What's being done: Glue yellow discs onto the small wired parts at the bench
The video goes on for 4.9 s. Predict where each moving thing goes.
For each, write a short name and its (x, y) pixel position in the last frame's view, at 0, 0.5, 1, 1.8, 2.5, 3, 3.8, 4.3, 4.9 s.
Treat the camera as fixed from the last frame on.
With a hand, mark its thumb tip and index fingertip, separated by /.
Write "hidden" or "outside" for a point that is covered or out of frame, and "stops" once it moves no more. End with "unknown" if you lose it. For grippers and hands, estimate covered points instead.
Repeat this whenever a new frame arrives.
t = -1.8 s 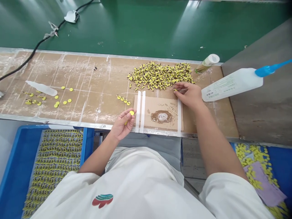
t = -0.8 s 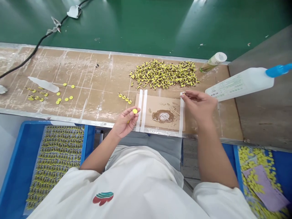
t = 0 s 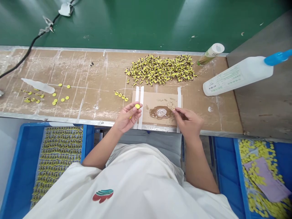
yellow disc: (137, 106) (137, 107) (138, 108) (139, 108) (139, 108) (145, 112) stops
small yellow and black wired part: (173, 109) (167, 110) (166, 110) (167, 111) (175, 111) (151, 110) (150, 111) stops
left hand: (137, 108)/(137, 103) (135, 107)/(139, 104) (137, 108)/(140, 105) (137, 108)/(140, 105) (138, 109)/(139, 105) (144, 112)/(147, 108) stops
right hand: (175, 112)/(175, 109) (169, 112)/(171, 110) (168, 112)/(168, 110) (169, 112)/(168, 109) (177, 110)/(179, 108) (155, 110)/(157, 107) (153, 111)/(156, 108) stops

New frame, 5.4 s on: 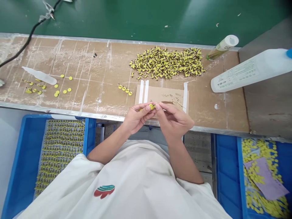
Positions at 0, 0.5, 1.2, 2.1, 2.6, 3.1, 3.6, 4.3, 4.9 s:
yellow disc: (151, 106) (148, 107) (143, 105) (136, 104) (135, 103) (132, 97) stops
small yellow and black wired part: (154, 106) (149, 106) (143, 104) (137, 104) (136, 101) (132, 96) stops
yellow disc: hidden hidden hidden hidden hidden (113, 116) (113, 115) (124, 114) (133, 110)
yellow disc: hidden hidden (131, 109) (124, 111) (118, 111) (113, 111) (113, 109) (122, 109) hidden
left hand: (151, 106)/(153, 104) (148, 107)/(148, 104) (142, 105)/(139, 106) (135, 106)/(134, 106) (132, 104)/(132, 103) (110, 103)/(117, 103) (108, 102)/(117, 100) (118, 103)/(124, 103) (131, 111)/(133, 106)
right hand: (157, 109)/(159, 104) (152, 108)/(153, 105) (146, 106)/(148, 101) (138, 106)/(139, 102) (136, 102)/(139, 98) (133, 97)/(134, 96) (132, 99)/(134, 95) (126, 116)/(126, 111) (133, 112)/(139, 106)

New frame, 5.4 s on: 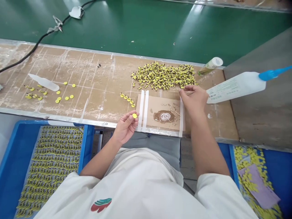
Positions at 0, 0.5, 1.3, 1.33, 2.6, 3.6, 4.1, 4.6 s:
yellow disc: (135, 116) (137, 115) (140, 116) (141, 116) (144, 116) stops
small yellow and black wired part: hidden (181, 90) (182, 91) (182, 91) (172, 115) (171, 114) (170, 115) (176, 116)
left hand: (134, 115)/(133, 112) (136, 116)/(136, 111) (140, 118)/(140, 113) (140, 118)/(140, 113) (143, 117)/(143, 112) stops
right hand: (179, 90)/(184, 89) (181, 92)/(183, 89) (184, 93)/(182, 90) (184, 93)/(182, 90) (173, 116)/(174, 114) (174, 116)/(173, 113) (172, 117)/(171, 113) (179, 115)/(182, 112)

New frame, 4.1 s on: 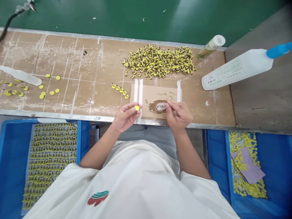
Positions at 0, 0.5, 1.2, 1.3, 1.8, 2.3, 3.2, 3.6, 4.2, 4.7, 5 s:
yellow disc: (137, 108) (137, 108) (149, 112) (149, 112) (149, 112) (148, 112) (147, 113) (147, 114) (145, 113) (146, 111) (145, 109)
small yellow and black wired part: (166, 105) (172, 105) (154, 111) (153, 111) (152, 112) (152, 112) (149, 113) (148, 114) (146, 112) (147, 110) (146, 108)
left hand: (136, 109)/(136, 104) (137, 110)/(137, 104) (148, 112)/(150, 107) (148, 112)/(151, 107) (147, 112)/(151, 108) (147, 112)/(150, 109) (146, 112)/(149, 109) (146, 114)/(148, 111) (145, 111)/(149, 110) (145, 110)/(146, 110) (144, 109)/(145, 109)
right hand: (167, 106)/(167, 103) (174, 104)/(177, 101) (158, 111)/(162, 107) (156, 112)/(161, 107) (156, 112)/(160, 107) (155, 113)/(159, 108) (153, 115)/(155, 111) (152, 117)/(152, 114) (149, 112)/(150, 110) (149, 110)/(150, 109) (148, 108)/(148, 108)

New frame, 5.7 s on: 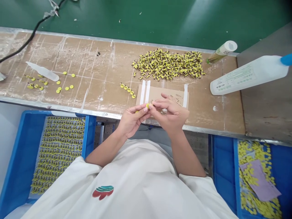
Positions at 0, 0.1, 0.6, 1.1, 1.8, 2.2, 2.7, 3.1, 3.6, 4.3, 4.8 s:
yellow disc: (148, 106) (149, 107) (141, 100) (132, 100) stops
small yellow and black wired part: (149, 105) (150, 106) (143, 99) (132, 100) stops
yellow disc: hidden hidden (124, 117) (109, 116) (122, 117) (132, 114) (137, 113) (142, 113) (142, 113) (136, 107) (137, 105)
yellow disc: (137, 113) (137, 112) (126, 112) (109, 111) (123, 111) (127, 112) (131, 113) (134, 114) (135, 114) hidden hidden
left hand: (149, 109)/(149, 105) (148, 109)/(149, 105) (124, 103)/(131, 103) (104, 106)/(107, 106) (115, 105)/(124, 104) (125, 107)/(129, 106) (135, 114)/(138, 111) (141, 115)/(142, 110) (143, 116)/(143, 110) (135, 109)/(135, 105) (136, 107)/(136, 103)
right hand: (152, 106)/(153, 107) (151, 105)/(153, 105) (145, 100)/(146, 97) (133, 102)/(132, 98) (125, 120)/(125, 114) (133, 116)/(135, 110) (139, 115)/(140, 111) (143, 113)/(143, 110) (144, 113)/(145, 108) (186, 79)/(187, 77) (186, 81)/(188, 81)

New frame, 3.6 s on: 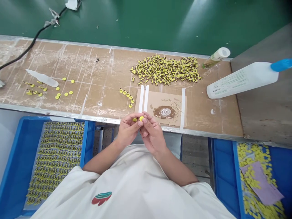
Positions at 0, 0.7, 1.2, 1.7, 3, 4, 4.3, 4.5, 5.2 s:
yellow disc: (141, 119) (135, 112) (136, 110) (137, 110) (146, 109) (145, 110) (146, 110) (145, 110) (152, 114)
small yellow and black wired part: hidden hidden (180, 86) (178, 86) (172, 110) (173, 110) (170, 111) (170, 111) (162, 113)
left hand: (142, 122)/(142, 115) (135, 114)/(134, 110) (136, 112)/(135, 108) (137, 112)/(136, 108) (145, 110)/(146, 106) (144, 110)/(146, 107) (144, 110)/(146, 107) (144, 110)/(146, 107) (150, 114)/(152, 111)
right hand: (143, 119)/(144, 113) (183, 84)/(184, 81) (183, 85)/(185, 85) (178, 88)/(179, 85) (174, 112)/(176, 109) (174, 112)/(176, 107) (172, 112)/(173, 108) (171, 113)/(172, 108) (167, 113)/(171, 109)

